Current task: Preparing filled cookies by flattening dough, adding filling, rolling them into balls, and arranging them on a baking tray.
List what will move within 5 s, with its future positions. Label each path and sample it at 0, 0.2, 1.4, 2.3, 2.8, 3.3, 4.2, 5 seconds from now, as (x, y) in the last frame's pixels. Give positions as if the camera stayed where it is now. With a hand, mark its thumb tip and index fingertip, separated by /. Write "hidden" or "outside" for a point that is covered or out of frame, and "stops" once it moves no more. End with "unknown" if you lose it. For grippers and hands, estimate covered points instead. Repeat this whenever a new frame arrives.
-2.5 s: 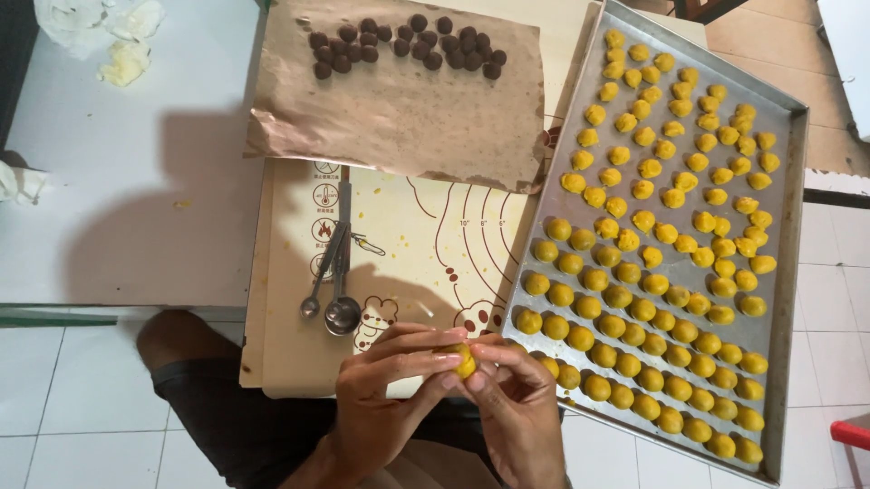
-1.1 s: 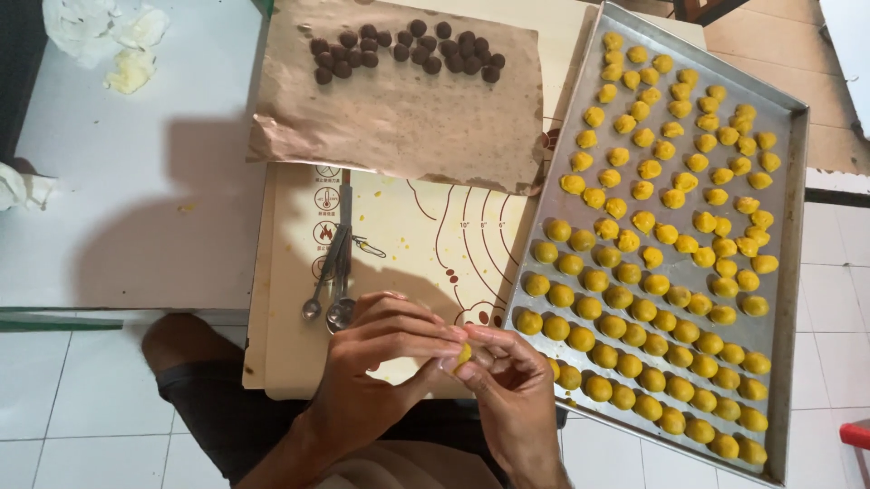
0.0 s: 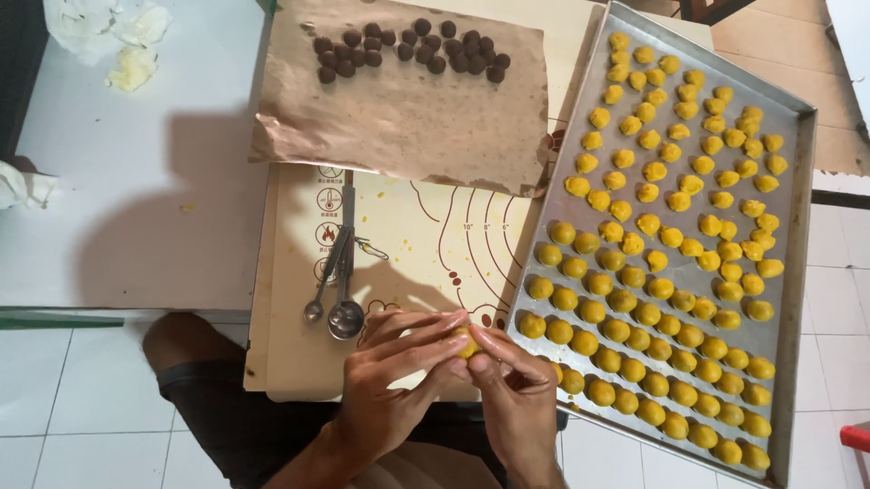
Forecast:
yellow dough ball: (466, 342) (465, 340) (460, 356) (459, 343) (474, 341) (466, 352) (477, 391) (472, 404)
left hand: (465, 358)/(468, 340) (451, 363)/(465, 342) (456, 366)/(459, 351) (454, 345)/(463, 317) (460, 346)/(471, 321) (455, 358)/(467, 335) (483, 407)/(483, 375) (479, 423)/(498, 392)
right hand: (474, 363)/(471, 332) (477, 365)/(478, 324) (460, 352)/(430, 323) (479, 350)/(462, 317) (483, 355)/(473, 316) (493, 363)/(474, 318) (485, 393)/(476, 354) (493, 408)/(462, 398)

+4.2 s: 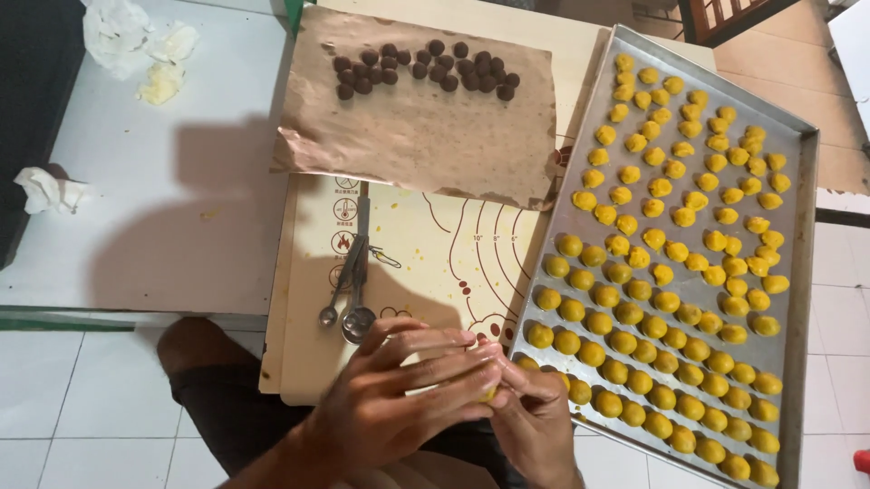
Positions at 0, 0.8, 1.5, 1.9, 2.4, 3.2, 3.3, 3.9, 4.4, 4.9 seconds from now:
yellow dough ball: (488, 393) (483, 404) (481, 403) (477, 388) (460, 373) (441, 351) (441, 357) (444, 363) stops
left hand: (493, 407)/(495, 374) (491, 421)/(509, 390) (479, 390)/(510, 392) (478, 403)/(500, 380) (462, 399)/(482, 350) (439, 363)/(453, 328) (442, 368)/(457, 336) (440, 372)/(461, 351) (452, 386)/(460, 345) (443, 385)/(453, 372)
right hand: (495, 395)/(486, 357) (503, 410)/(473, 400) (494, 409)/(467, 390) (505, 393)/(458, 361) (474, 363)/(453, 328) (457, 302)/(404, 301) (461, 306)/(398, 301) (465, 306)/(425, 330) (466, 306)/(432, 333) (467, 322)/(413, 336)

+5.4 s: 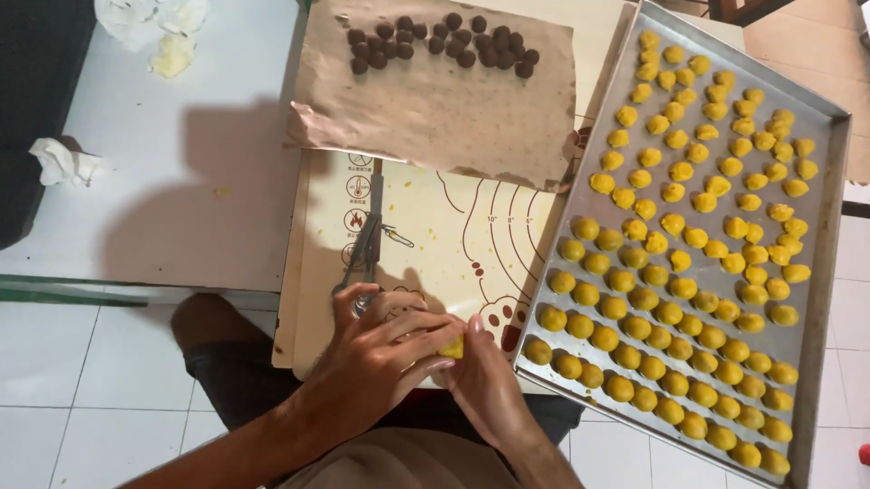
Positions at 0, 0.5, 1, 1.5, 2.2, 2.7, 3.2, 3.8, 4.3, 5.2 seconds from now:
yellow dough ball: (453, 346) (456, 362) (458, 352) (462, 353) (458, 369) (453, 377) (453, 369) (458, 372) (463, 366) (473, 354)
left hand: (451, 353)/(458, 332) (451, 359)/(465, 344) (455, 367)/(464, 327) (460, 365)/(461, 327) (456, 381)/(464, 356) (447, 388)/(453, 401) (449, 376)/(458, 348) (458, 392)/(472, 356) (454, 374)/(473, 355) (468, 371)/(478, 346)
right hand: (473, 316)/(420, 315) (485, 315)/(418, 310) (492, 307)/(428, 310) (488, 308)/(434, 315) (485, 322)/(440, 361) (469, 329)/(403, 376) (471, 320)/(438, 379) (479, 325)/(429, 338) (495, 316)/(440, 326) (484, 304)/(447, 295)

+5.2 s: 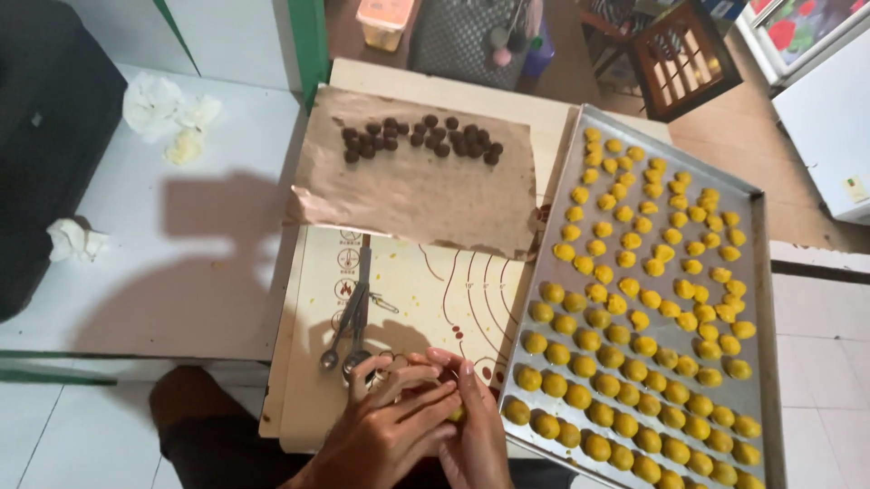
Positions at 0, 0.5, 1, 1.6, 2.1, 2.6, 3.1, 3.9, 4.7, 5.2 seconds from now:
yellow dough ball: (457, 412) (454, 408) hidden hidden hidden hidden hidden (458, 382) hidden hidden
left hand: (452, 427)/(460, 402) (409, 385)/(416, 319) (412, 359)/(427, 311) (414, 324)/(463, 310) (417, 334)/(486, 326) (433, 335)/(490, 315) (436, 327)/(508, 312) (410, 324)/(470, 299) (437, 333)/(505, 318) (434, 327)/(512, 314)
right hand: (466, 363)/(431, 356) (462, 371)/(436, 346) (403, 392)/(400, 323) (419, 397)/(438, 331) (428, 382)/(445, 325) (447, 356)/(466, 295) (447, 363)/(452, 293) (463, 385)/(448, 302) (451, 416)/(460, 330) (457, 373)/(465, 307)

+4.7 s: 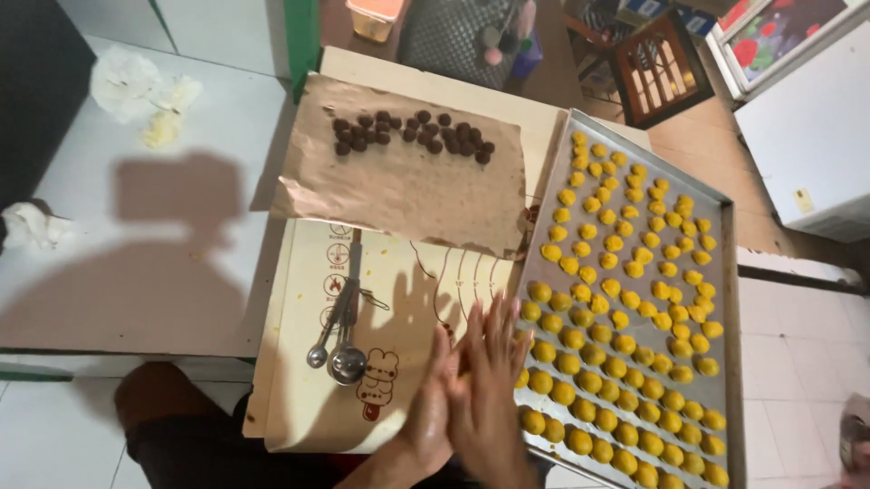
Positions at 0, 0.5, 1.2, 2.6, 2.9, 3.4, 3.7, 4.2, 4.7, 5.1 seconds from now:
yellow dough ball: hidden hidden (437, 403) (443, 404) (449, 401) (458, 395) hidden hidden hidden hidden
left hand: (438, 331)/(503, 316) (435, 324)/(510, 312) (403, 313)/(465, 315) (408, 312)/(462, 321) (450, 328)/(515, 317) (444, 364)/(483, 311) (469, 338)/(511, 313) (487, 352)/(531, 348) (484, 357)/(521, 351) (475, 351)/(515, 334)
right hand: (452, 414)/(459, 327) (463, 371)/(467, 304) (435, 334)/(468, 295) (426, 406)/(457, 370) (469, 362)/(475, 300) (467, 320)/(502, 323) (445, 364)/(507, 311) (490, 359)/(516, 285) (489, 370)/(511, 289) (485, 358)/(516, 288)

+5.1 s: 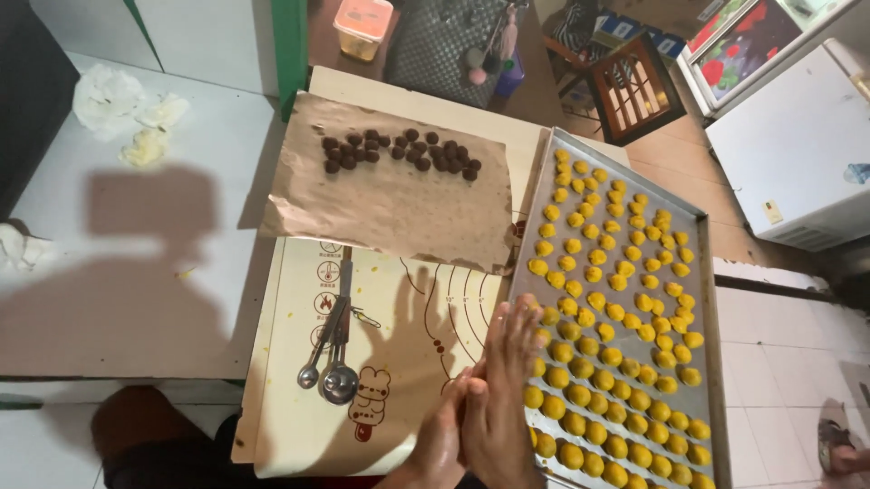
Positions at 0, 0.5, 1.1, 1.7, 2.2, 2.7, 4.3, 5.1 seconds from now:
yellow dough ball: hidden hidden hidden (458, 417) hidden hidden (457, 418) (465, 392)
left hand: (469, 370)/(508, 352) (472, 366)/(521, 350) (449, 346)/(487, 326) (455, 364)/(499, 351) (456, 370)/(498, 353) (465, 374)/(509, 361) (452, 353)/(494, 351) (468, 323)/(526, 329)
right hand: (481, 378)/(510, 307) (472, 376)/(498, 301) (440, 459)/(447, 354) (452, 441)/(474, 351) (447, 409)/(479, 327) (461, 389)/(489, 311) (427, 408)/(456, 345) (482, 422)/(489, 357)

